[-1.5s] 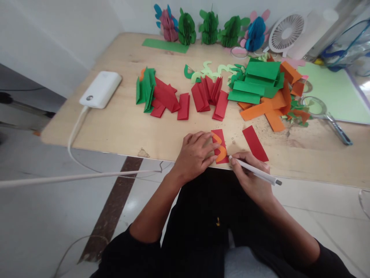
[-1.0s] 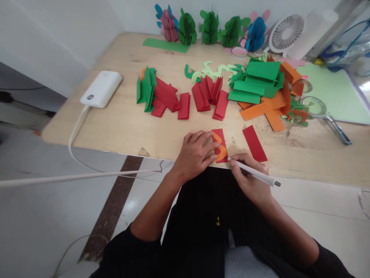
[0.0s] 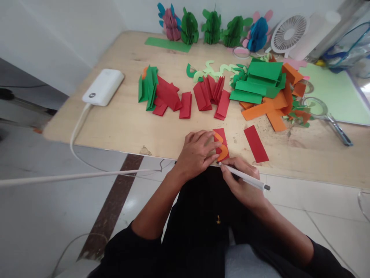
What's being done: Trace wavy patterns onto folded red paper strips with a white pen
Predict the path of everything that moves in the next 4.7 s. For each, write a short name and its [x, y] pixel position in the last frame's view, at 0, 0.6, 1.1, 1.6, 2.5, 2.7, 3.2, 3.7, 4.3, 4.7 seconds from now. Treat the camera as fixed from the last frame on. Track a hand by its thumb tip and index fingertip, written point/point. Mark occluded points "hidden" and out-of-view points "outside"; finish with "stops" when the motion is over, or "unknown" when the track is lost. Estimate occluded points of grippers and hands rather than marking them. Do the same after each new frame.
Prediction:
white pen: [243, 176] [248, 175] [251, 172] [247, 172] [256, 170] [253, 171] [253, 170] [243, 175] stops
right hand: [225, 165]/[222, 167] [231, 160]/[224, 153] [229, 163]/[227, 165] [228, 163]/[225, 166] [234, 161]/[233, 163] [231, 162]/[230, 165] [229, 162]/[228, 163] [229, 160]/[224, 152] stops

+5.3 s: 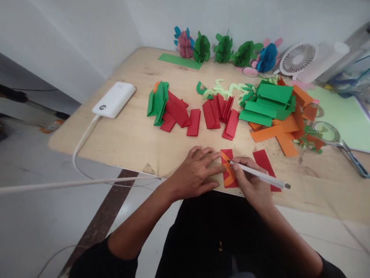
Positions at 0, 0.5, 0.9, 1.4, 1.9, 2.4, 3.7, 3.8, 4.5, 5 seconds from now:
white pen: [258, 175] [251, 165] [249, 167] [250, 170] [254, 175] [256, 175] [254, 171] [255, 171] [258, 171] [262, 172]
right hand: [234, 165]/[231, 162] [227, 159]/[226, 160] [226, 159]/[225, 159] [228, 162]/[227, 162] [231, 165]/[230, 165] [232, 166]/[231, 166] [229, 166]/[229, 166] [229, 166]/[229, 166] [232, 163]/[232, 165] [234, 162]/[232, 161]

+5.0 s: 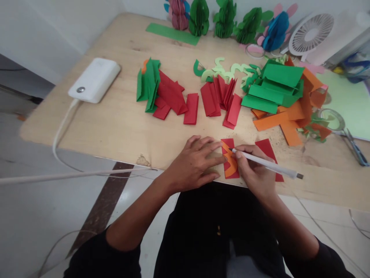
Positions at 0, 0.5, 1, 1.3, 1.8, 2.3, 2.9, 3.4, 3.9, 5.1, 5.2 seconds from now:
white pen: [267, 164] [256, 195] [256, 196] [256, 196] [262, 176] [259, 174] [260, 176] [264, 181] [267, 184] [268, 183] [269, 183]
left hand: [218, 175]/[226, 161] [219, 176]/[225, 161] [221, 190]/[229, 174] [217, 189]/[226, 176] stops
right hand: [236, 153]/[234, 151] [238, 174]/[233, 167] [238, 173]/[234, 168] [238, 174]/[234, 168] [235, 167]/[233, 165] [233, 165]/[232, 166] [235, 166]/[234, 167] [239, 168]/[238, 169] [240, 171]/[239, 172] stops

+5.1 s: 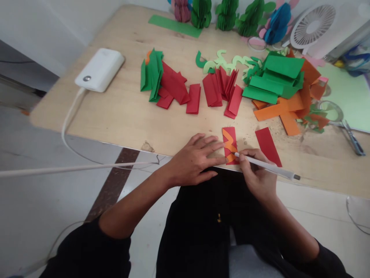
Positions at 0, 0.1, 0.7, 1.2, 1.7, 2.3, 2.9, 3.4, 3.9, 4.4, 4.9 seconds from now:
white pen: [267, 166] [268, 166] [261, 174] [266, 164] [264, 164] [265, 164] [268, 162] [267, 161] [291, 171] [283, 174] [284, 179]
orange wavy paper template: [230, 146] [229, 146] [229, 146] [229, 145] [229, 145] [229, 145] [229, 146] [230, 146] [233, 148] [231, 148] [232, 156]
left hand: [217, 172]/[225, 162] [217, 173]/[225, 162] [216, 174]/[227, 162] [215, 172]/[228, 163] [216, 173]/[228, 163] [216, 172]/[228, 162] [217, 172]/[227, 163] [216, 172]/[226, 163] [228, 162]/[229, 148] [228, 159]/[225, 158] [228, 162]/[229, 165]
right hand: [240, 156]/[239, 157] [240, 156]/[240, 157] [239, 159]/[235, 155] [238, 157]/[237, 159] [235, 157]/[234, 160] [237, 157]/[236, 159] [240, 154]/[240, 157] [242, 154]/[241, 156] [268, 154]/[259, 149] [262, 159]/[256, 153] [267, 160]/[260, 152]

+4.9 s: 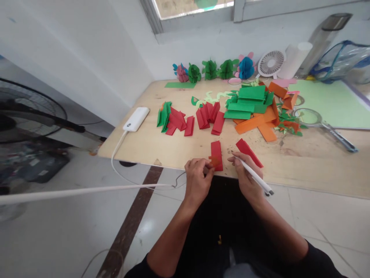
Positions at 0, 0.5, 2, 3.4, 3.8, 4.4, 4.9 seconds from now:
white pen: [253, 175] [256, 197] [295, 192] [262, 175] [245, 166] [228, 171] [226, 176]
orange wavy paper template: [213, 162] [228, 179] [260, 163] [234, 161] [223, 156] [215, 156] [215, 158]
folded red paper strip: [217, 155] [217, 155] [176, 118] stops
folded red paper strip: [249, 153] [249, 153] [249, 153] [218, 157] stops
left hand: [212, 167]/[212, 169] [230, 185]/[228, 187] [184, 127]/[185, 125] [209, 150]/[215, 147] [212, 166]/[217, 161] stops
right hand: [236, 160]/[232, 155] [232, 181]/[232, 176] [263, 163]/[270, 159] [236, 159]/[238, 156] [225, 153]/[226, 150] [224, 162]/[218, 153] [221, 165]/[215, 158]

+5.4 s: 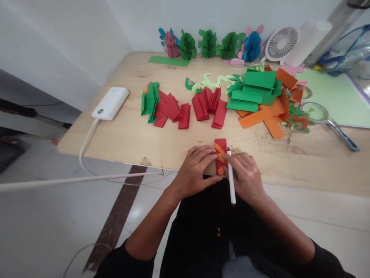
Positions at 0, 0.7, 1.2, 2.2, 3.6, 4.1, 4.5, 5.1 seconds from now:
white pen: [231, 178] [231, 177] [230, 177] [230, 177] [227, 167] [225, 166] [224, 162] [223, 162]
left hand: [223, 177]/[221, 158] [219, 172]/[220, 159] stops
right hand: [229, 166]/[220, 158] [228, 166]/[221, 158] [230, 166]/[220, 157] [230, 165]/[220, 158] [226, 157]/[218, 149] [225, 156]/[216, 148] [224, 154]/[215, 145] [222, 154]/[214, 145]

